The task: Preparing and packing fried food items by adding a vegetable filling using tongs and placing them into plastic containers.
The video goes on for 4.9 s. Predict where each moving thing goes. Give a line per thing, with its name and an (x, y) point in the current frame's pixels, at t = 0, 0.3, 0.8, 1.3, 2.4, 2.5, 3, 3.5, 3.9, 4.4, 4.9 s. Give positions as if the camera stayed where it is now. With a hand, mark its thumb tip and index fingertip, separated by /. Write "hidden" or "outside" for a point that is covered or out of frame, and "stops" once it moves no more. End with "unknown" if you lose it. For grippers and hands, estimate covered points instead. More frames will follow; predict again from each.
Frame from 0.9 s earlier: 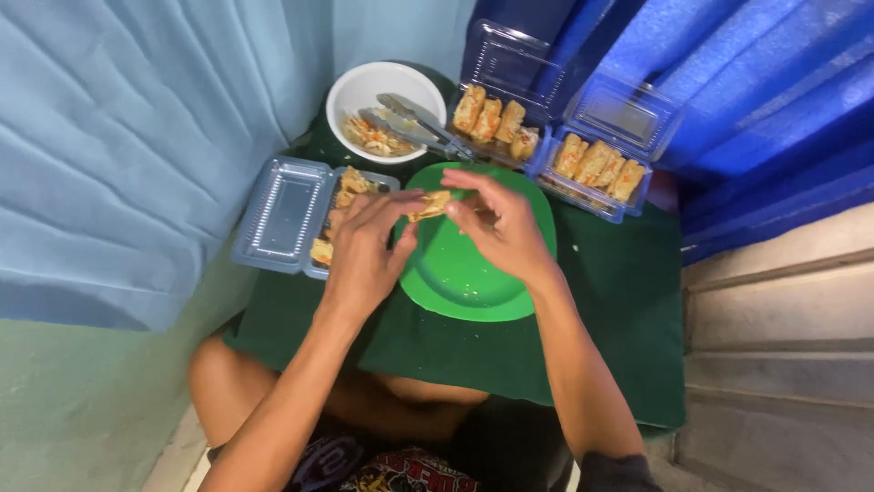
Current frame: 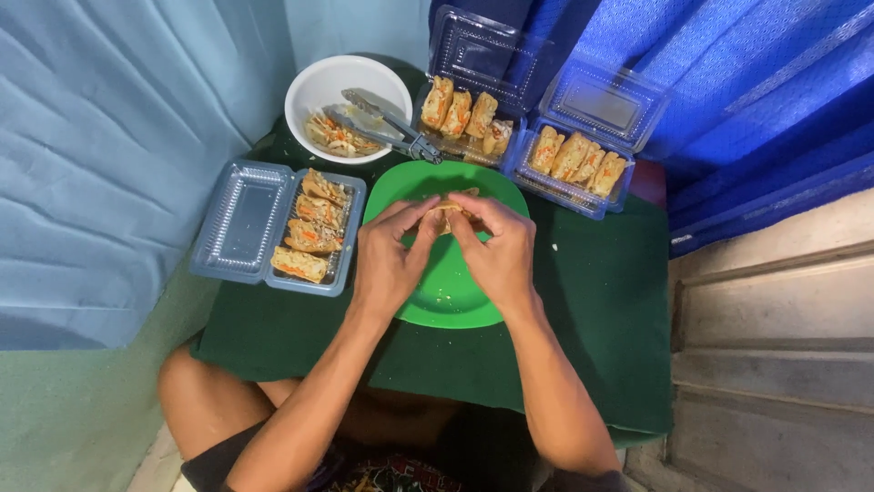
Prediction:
golden fried tofu pocket: (445, 215) (440, 214) (433, 218) (433, 214) (433, 228) (433, 227) (433, 220) (418, 215) (429, 223) (422, 214) (424, 217)
browned fried tofu piece: (468, 193) (468, 193) (468, 193) (468, 193) (468, 193) (468, 193) (468, 193) (464, 206) (465, 208) stops
left hand: (438, 216)/(442, 202) (426, 235)/(433, 231) (426, 229)/(432, 222) (425, 229)/(433, 216) (420, 226)/(432, 208) (418, 229)/(433, 206) (424, 241)/(431, 192) (411, 230)/(412, 185) (442, 257)/(431, 194) (437, 243)/(420, 187) (436, 238)/(417, 191)
right hand: (452, 214)/(449, 195) (450, 213)/(447, 194) (440, 217)/(441, 203) (443, 217)/(441, 199) (437, 222)/(441, 211) (437, 220)/(439, 211) (493, 197)/(483, 192) (465, 204)/(464, 189) (439, 221)/(441, 206) (461, 208)/(457, 197) (473, 205)/(457, 203)

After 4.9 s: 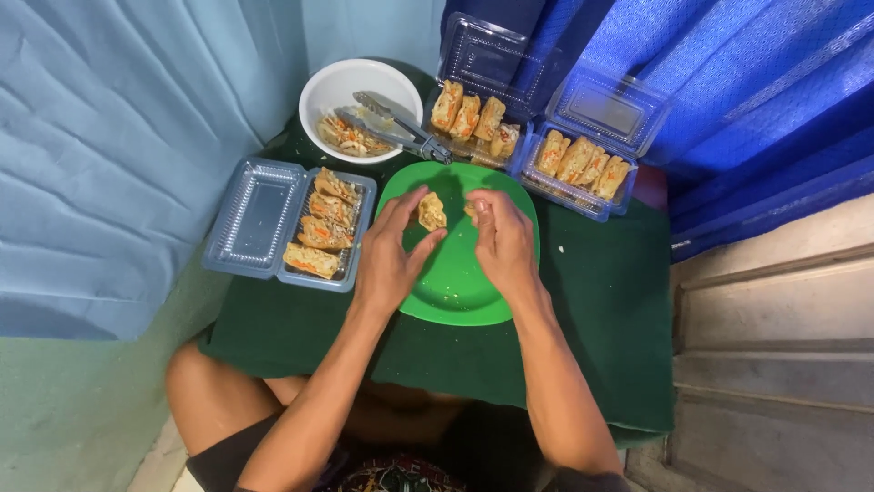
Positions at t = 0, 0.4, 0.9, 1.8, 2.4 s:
golden fried tofu pocket: (432, 212) (398, 237) (400, 254) (386, 247) (383, 250)
left hand: (443, 233)/(425, 187) (417, 252)/(377, 215) (421, 267)/(375, 230) (407, 262)/(363, 226) (406, 263)/(362, 228)
right hand: (479, 201)/(464, 199) (479, 207)/(466, 221) (449, 243)/(430, 200) (444, 253)/(405, 243) (450, 275)/(418, 271)

